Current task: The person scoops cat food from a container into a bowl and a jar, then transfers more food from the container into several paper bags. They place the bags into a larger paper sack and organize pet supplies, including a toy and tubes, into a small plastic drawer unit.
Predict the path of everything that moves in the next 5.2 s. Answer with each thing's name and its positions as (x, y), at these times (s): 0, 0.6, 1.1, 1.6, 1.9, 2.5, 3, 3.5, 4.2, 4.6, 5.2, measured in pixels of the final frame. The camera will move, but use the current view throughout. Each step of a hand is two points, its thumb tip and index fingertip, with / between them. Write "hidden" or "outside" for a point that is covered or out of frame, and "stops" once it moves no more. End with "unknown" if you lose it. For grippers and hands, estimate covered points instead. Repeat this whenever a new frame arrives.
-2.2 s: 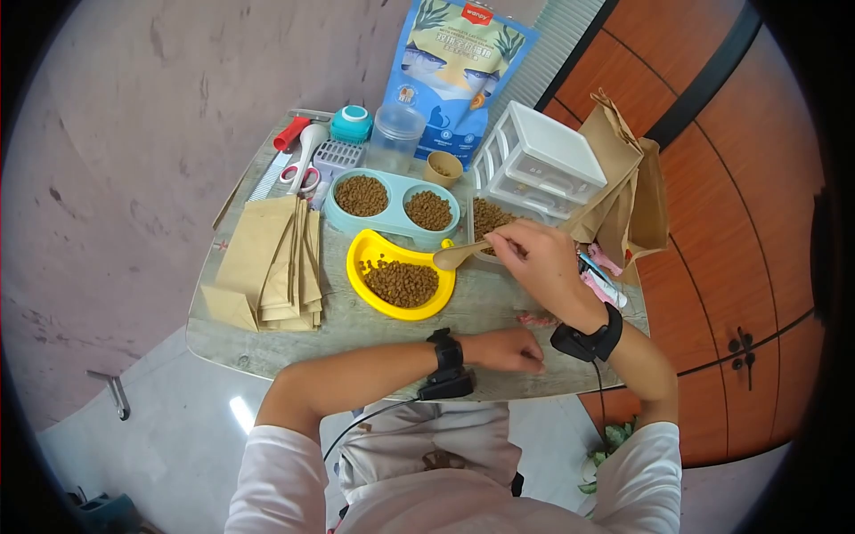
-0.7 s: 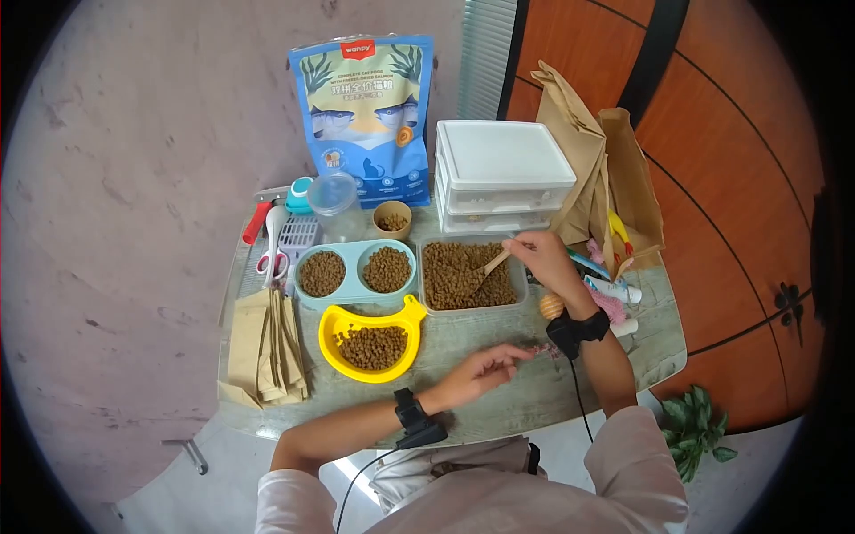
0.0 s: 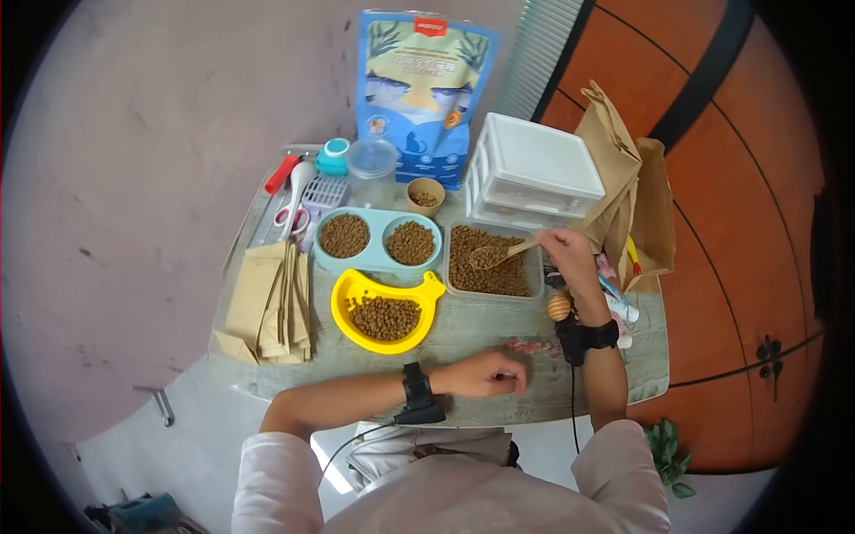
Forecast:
wooden spoon: (505, 252) (400, 293) (357, 283) (358, 295) (361, 291) (421, 304) (523, 242) (509, 256) (517, 252) (460, 264) (387, 292)
left hand: (514, 387)/(520, 392) (512, 395)/(515, 398) (513, 394)/(515, 399) (512, 394)/(515, 398) (511, 394)/(515, 398) (511, 396)/(516, 399) (514, 386)/(530, 380) (505, 340)/(508, 306) (511, 361)/(523, 356) (513, 388)/(523, 388) (512, 402)/(518, 403)
right hand: (537, 234)/(535, 247) (423, 264)/(432, 267) (373, 270)/(382, 266) (372, 277)/(385, 273) (379, 266)/(393, 265) (449, 274)/(459, 279) (551, 229)/(558, 231) (524, 241)/(529, 251) (548, 236)/(544, 251) (493, 236)/(497, 255) (407, 266)/(422, 273)

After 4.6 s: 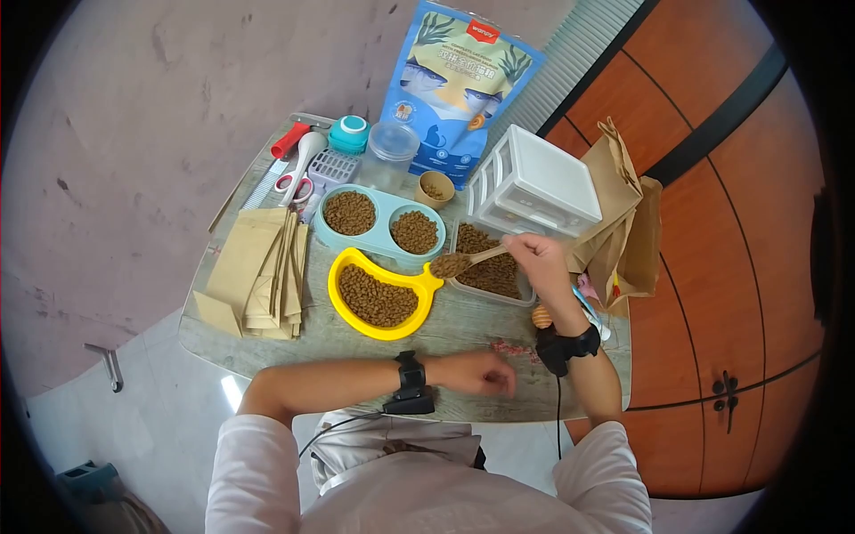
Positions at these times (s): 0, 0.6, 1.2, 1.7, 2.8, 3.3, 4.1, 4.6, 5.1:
wooden spoon: (470, 259) (397, 275) (383, 256) (411, 274) (383, 266) (440, 268) (510, 269) (513, 267) (514, 262)
right hand: (506, 237)/(506, 256) (424, 251)/(435, 261) (404, 239)/(414, 244) (426, 264)/(435, 262) (405, 237)/(413, 238) (470, 243)/(475, 245) (524, 255)/(528, 263) (533, 254)/(530, 267) (544, 250)/(539, 265)

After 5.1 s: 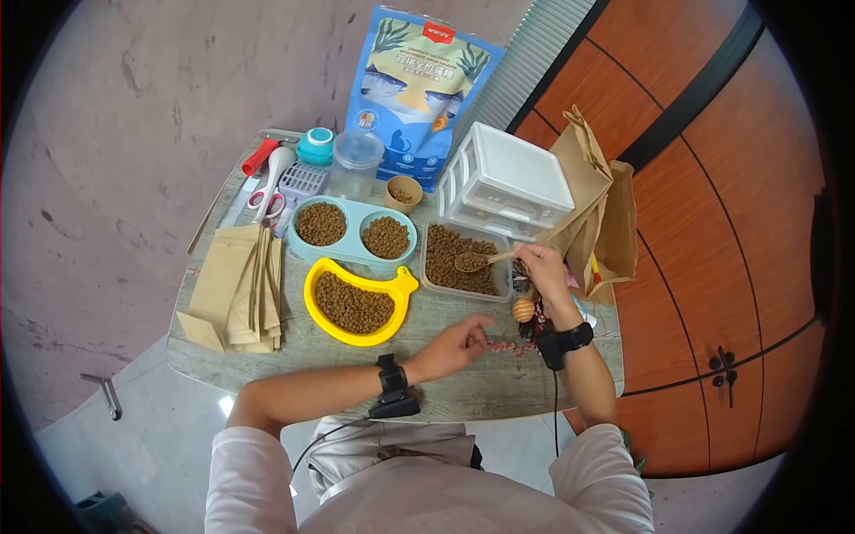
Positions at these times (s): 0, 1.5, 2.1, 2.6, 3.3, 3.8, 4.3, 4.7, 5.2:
wooden spoon: (488, 259) (388, 282) (393, 286) (357, 286) (352, 270) (378, 291) (359, 288) (364, 286) (376, 288)
left hand: (479, 346)/(490, 319) (483, 391)/(487, 396) stops
right hand: (517, 243)/(513, 259) (408, 266)/(411, 260) (410, 256)/(414, 253) (361, 245)/(368, 249) (361, 231)/(367, 236) (385, 249)/(390, 252) (367, 247)/(374, 251) (373, 246)/(378, 249) (401, 280)/(397, 268)

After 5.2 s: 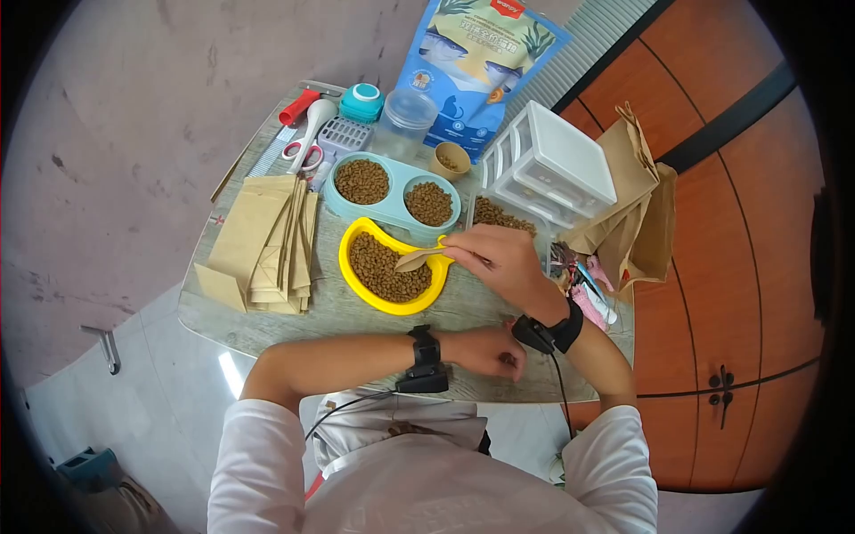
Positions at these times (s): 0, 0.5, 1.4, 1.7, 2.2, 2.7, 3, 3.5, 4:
wooden spoon: (423, 255) (533, 223) (519, 234) stops
clear plastic jar: (403, 129) (403, 129) (403, 129) (403, 129) (403, 129) (407, 126) (393, 117) (492, 247) (533, 269)
clear round jar lid: (410, 108) (410, 108) (410, 108) (410, 108) (410, 108) (416, 106) (401, 96) (505, 223) (563, 266)
left hand: (509, 374)/(513, 379) (509, 373)/(514, 377) (506, 371)/(516, 375) (501, 373)/(504, 378) (524, 361)/(509, 367) (442, 131)/(436, 91) (430, 120)/(411, 75) (538, 272)/(565, 187) (589, 332)/(606, 244)
right hand: (455, 249)/(451, 236) (563, 216)/(560, 214) (578, 209)/(574, 216) (529, 284)/(521, 310) (517, 303)/(508, 326) (512, 309)/(499, 330) (515, 313)/(499, 332) (547, 339)/(553, 302) (550, 324)/(588, 243)

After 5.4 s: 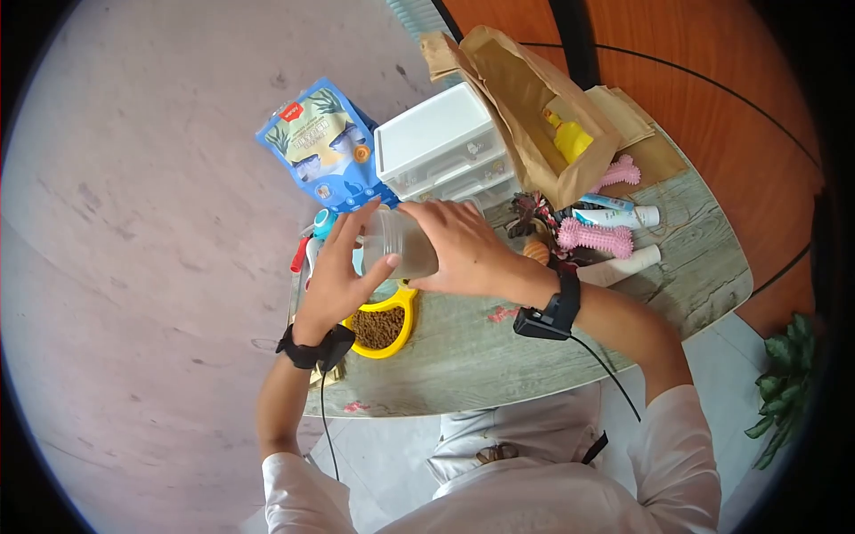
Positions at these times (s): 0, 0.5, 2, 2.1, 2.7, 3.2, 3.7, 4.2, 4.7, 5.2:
wooden spoon: (455, 230) (455, 230) (455, 230) (455, 230) (455, 230) (455, 230) (458, 235) (458, 232) (453, 226) (423, 208)
clear plastic jar: (406, 246) (413, 238) (413, 215) (411, 214) (376, 255) (348, 231) (335, 244) (361, 287) (365, 289) (380, 290)
clear round jar lid: (375, 243) (384, 239) (470, 331) stops
left hand: (394, 258)/(379, 202) (399, 254)/(368, 188) (471, 362)/(464, 307) (474, 361)/(467, 306) (408, 299)/(355, 234) (360, 274)/(325, 206) (341, 274)/(326, 227) (334, 313)/(359, 259) (333, 311)/(359, 265) (350, 308)/(373, 268)
right hand: (416, 283)/(405, 207) (429, 265)/(411, 201) (424, 250)/(420, 171) (421, 254)/(419, 171) (376, 301)/(371, 217) (445, 209)/(456, 188) (451, 211)/(464, 208) (453, 207)/(457, 213) (458, 191)/(459, 198) (437, 174)/(438, 184)

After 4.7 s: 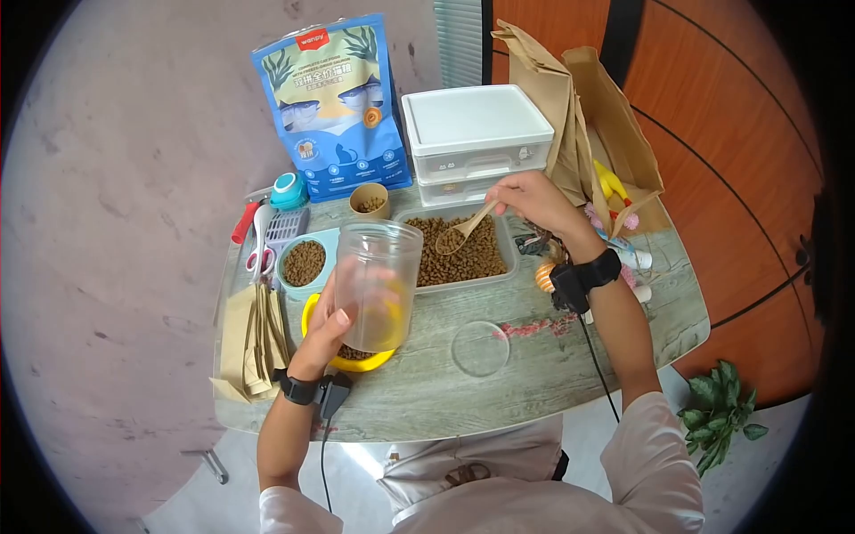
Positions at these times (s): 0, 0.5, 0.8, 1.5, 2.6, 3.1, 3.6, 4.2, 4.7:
wooden spoon: (466, 228) (458, 201) (434, 227) (468, 207) (466, 232) (463, 230) (463, 215) (434, 239) (428, 225)
clear plastic jar: (374, 286) (390, 289) (390, 292) (365, 276) (380, 277) (366, 272) (381, 287) (395, 298) (386, 289)
left hand: (346, 314)/(365, 252) (364, 310)/(379, 259) (363, 312)/(378, 263) (328, 287)/(360, 250) (335, 276)/(386, 260) (323, 277)/(369, 250) (345, 290)/(381, 265) (361, 306)/(395, 275) unknown
right hand: (494, 192)/(487, 200) (502, 168)/(490, 179) (477, 199)/(462, 202) (494, 179)/(491, 176) (483, 212)/(477, 215) (491, 202)/(481, 206) (494, 182)/(486, 192) (462, 213)/(448, 218) (477, 198)/(459, 196)

